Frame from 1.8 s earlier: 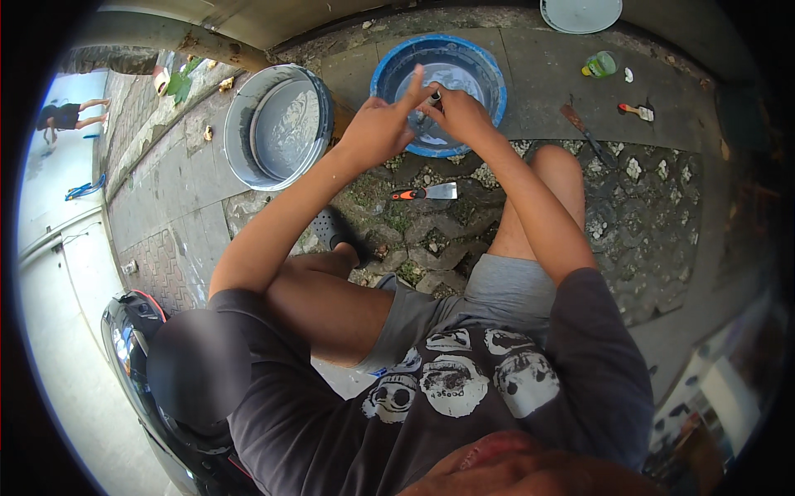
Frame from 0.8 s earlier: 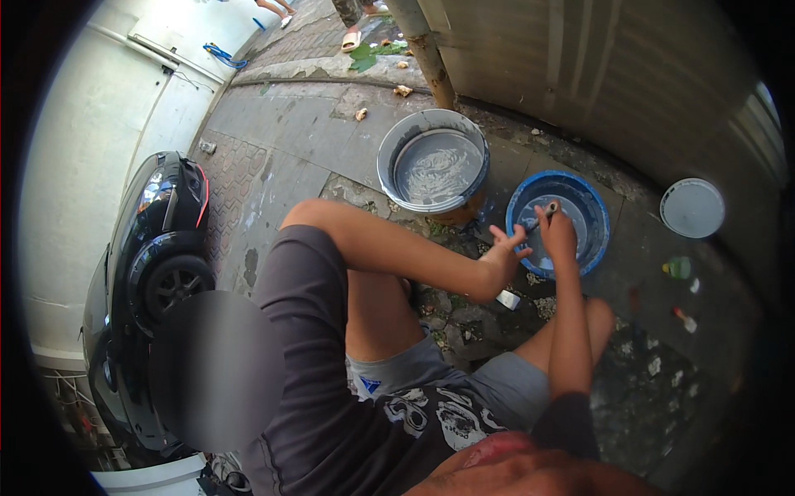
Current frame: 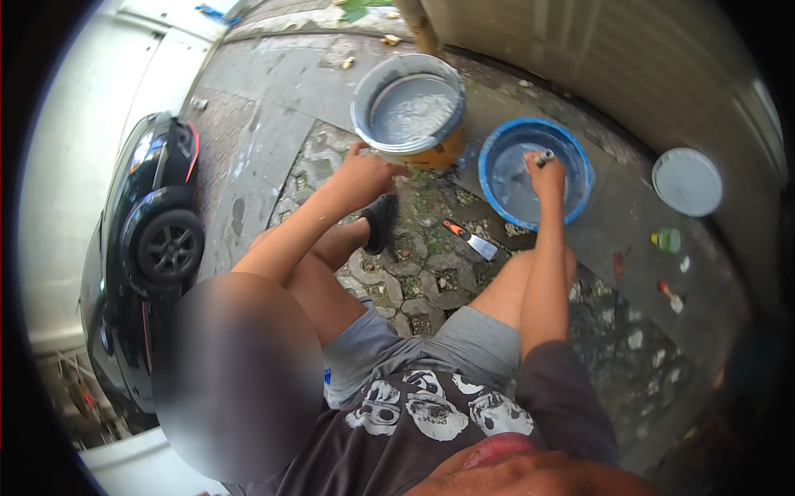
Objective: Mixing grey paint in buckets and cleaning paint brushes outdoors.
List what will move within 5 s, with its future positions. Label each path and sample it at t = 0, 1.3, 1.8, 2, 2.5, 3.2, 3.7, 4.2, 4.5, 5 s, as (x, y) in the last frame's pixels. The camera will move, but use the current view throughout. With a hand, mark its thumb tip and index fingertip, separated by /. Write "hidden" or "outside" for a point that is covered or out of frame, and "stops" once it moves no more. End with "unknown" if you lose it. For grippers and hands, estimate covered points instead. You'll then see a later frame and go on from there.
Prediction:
paint-covered stirring pipe: (537, 162) (573, 189) (568, 173) (544, 179) (546, 171) (565, 173) (566, 178) (583, 164) (614, 164) (624, 165)
left hand: (388, 188)/(407, 172) (435, 167)/(419, 166) (440, 162)/(430, 165) stops
right hand: (531, 158)/(534, 157) (570, 181)/(575, 183) (552, 162)/(561, 171) (530, 166)/(534, 181) (534, 160)/(537, 172) (553, 162)/(561, 171) (553, 165)/(560, 178) (621, 164)/(610, 174) (662, 176)/(647, 188) (678, 181)/(661, 192)

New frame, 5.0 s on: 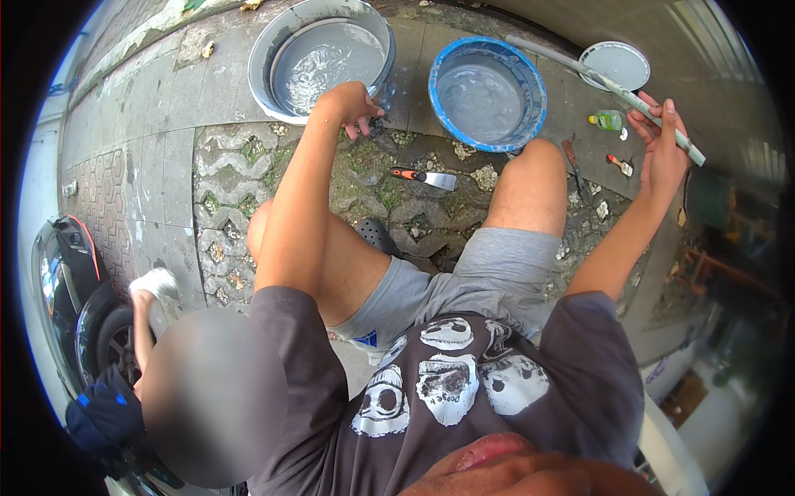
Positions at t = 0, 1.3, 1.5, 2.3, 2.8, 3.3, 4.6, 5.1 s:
paint-covered stirring pipe: (611, 86) (393, 49) (384, 56) (381, 50) (560, 81) (529, 92) (509, 71) (484, 91)
left hand: (380, 114)/(368, 118) (374, 123)/(375, 126) (376, 123)/(375, 124) (378, 125)/(376, 124) (378, 127)/(376, 129) (374, 128)/(365, 128) (382, 130)/(368, 113) (407, 70)/(384, 70)
right hand: (667, 103)/(650, 110) (403, 24)/(397, 40) (415, 29)/(404, 44) (450, 43)/(442, 51) (628, 112)/(619, 118) (528, 77)/(528, 89) (505, 55)/(499, 67) (472, 83)/(476, 97)

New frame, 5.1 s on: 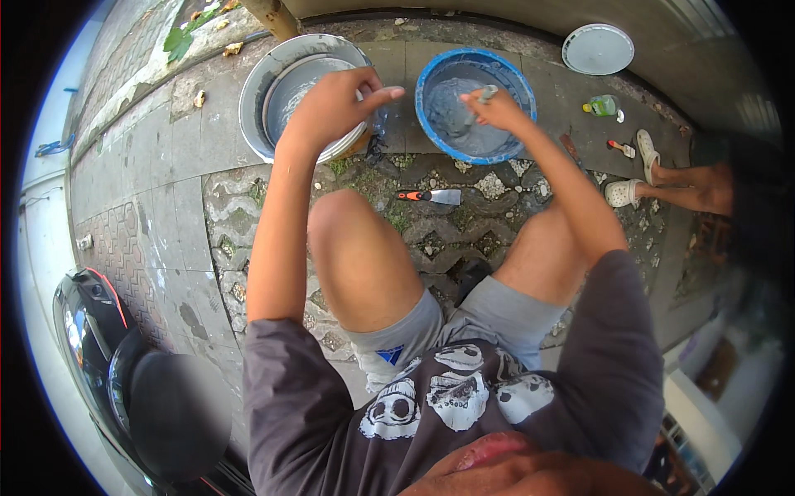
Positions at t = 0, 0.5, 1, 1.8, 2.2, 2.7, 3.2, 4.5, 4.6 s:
paint-covered stirring pipe: (478, 102) (502, 112) (529, 107) (496, 105) (499, 109) (492, 97) (503, 108) (494, 130) (502, 127)
left hand: (395, 100)/(374, 101) (330, 121)/(315, 111) (322, 119)/(310, 107) (327, 119)/(315, 109) (326, 121)/(313, 113) (319, 119)/(306, 111) (335, 124)/(324, 117) (302, 120)/(282, 98) (306, 113)/(292, 96)
right hand: (465, 95)/(472, 108) (492, 104)/(490, 108) (504, 103)/(519, 125) (484, 99)/(495, 115) (487, 100)/(492, 118) (486, 96)/(487, 107) (492, 97)/(500, 116) (487, 126)/(492, 133) (489, 122)/(490, 132)

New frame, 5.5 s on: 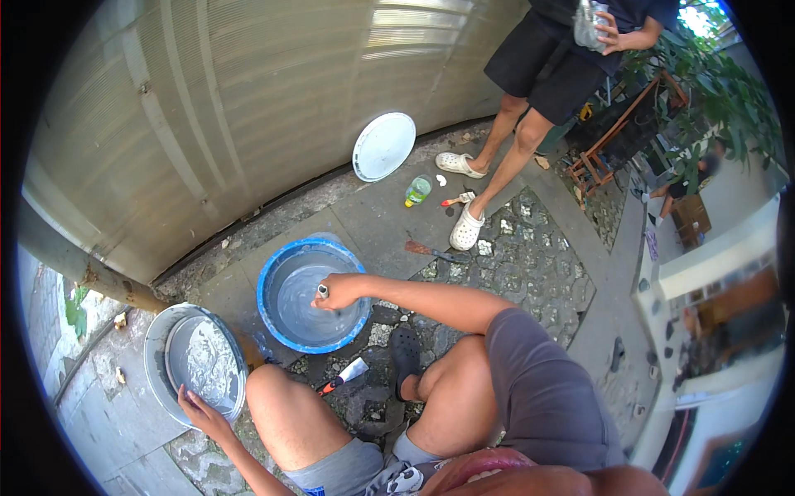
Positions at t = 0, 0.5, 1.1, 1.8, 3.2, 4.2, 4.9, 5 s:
paint-covered stirring pipe: (323, 293) (326, 290) (324, 275) (319, 286) (345, 266) (346, 279) (329, 296) (317, 311)
right hand: (311, 303)/(323, 305) (316, 289)/(333, 294) (312, 281)/(325, 288) (309, 294)/(325, 302) (332, 272)/(342, 278) (334, 287)/(344, 288) (317, 300)/(318, 299) (309, 317)/(312, 313)

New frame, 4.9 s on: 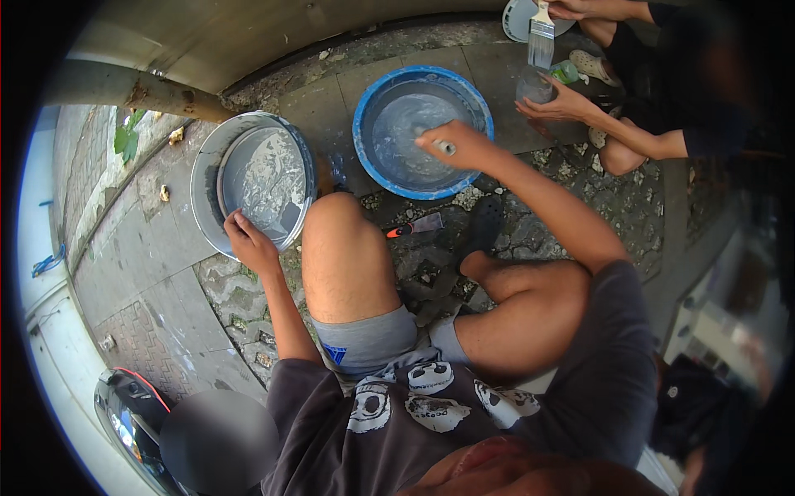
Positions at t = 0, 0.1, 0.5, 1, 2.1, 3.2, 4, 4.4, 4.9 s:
paint-covered stirring pipe: (437, 144) (416, 156) (398, 161) (386, 145) (374, 142) (375, 146) (402, 177) (417, 194) (417, 194)
clear plastic cup: (535, 87) (535, 87) (535, 87) (534, 85) (424, 86) (418, 119) (418, 154) (409, 152) (396, 141)
left hand: (238, 216)/(239, 213) (243, 216)/(240, 213) (398, 167)/(404, 138) (383, 154)/(385, 119) (373, 151)/(366, 116) (373, 150)/(367, 113) (379, 151)/(365, 110) (675, 257)/(691, 201) (644, 455)/(668, 419)
right hand: (422, 144)/(422, 143) (406, 160)/(410, 157) (400, 174)/(393, 163) (554, 70)/(559, 72) (472, 95)/(461, 94) (445, 104)/(448, 98) (424, 134)/(425, 134) (431, 149)/(430, 146) (412, 126)/(408, 121)

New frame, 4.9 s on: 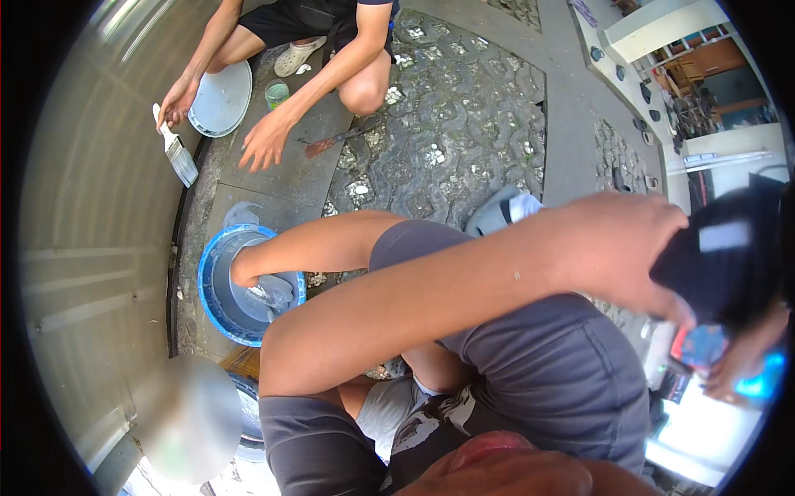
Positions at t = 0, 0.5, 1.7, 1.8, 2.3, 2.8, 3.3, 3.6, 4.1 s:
clear plastic cup: (268, 293) (266, 289) (284, 240) (284, 240) (273, 256) (268, 260) (262, 263) (246, 279) (273, 264)
left hand: (670, 323)/(669, 228) (666, 374)/(683, 272) outside outside outside outside (270, 486)/outside (261, 475)/(258, 488) (261, 465)/(261, 476)
right hand: (259, 278)/(255, 276) (261, 277)/(259, 277) (256, 240)/(258, 237) (257, 244)/(259, 240) (253, 251)/(255, 246) (254, 253)/(253, 250) (247, 260)/(249, 255) (242, 269)/(243, 265) (267, 252)/(266, 257)

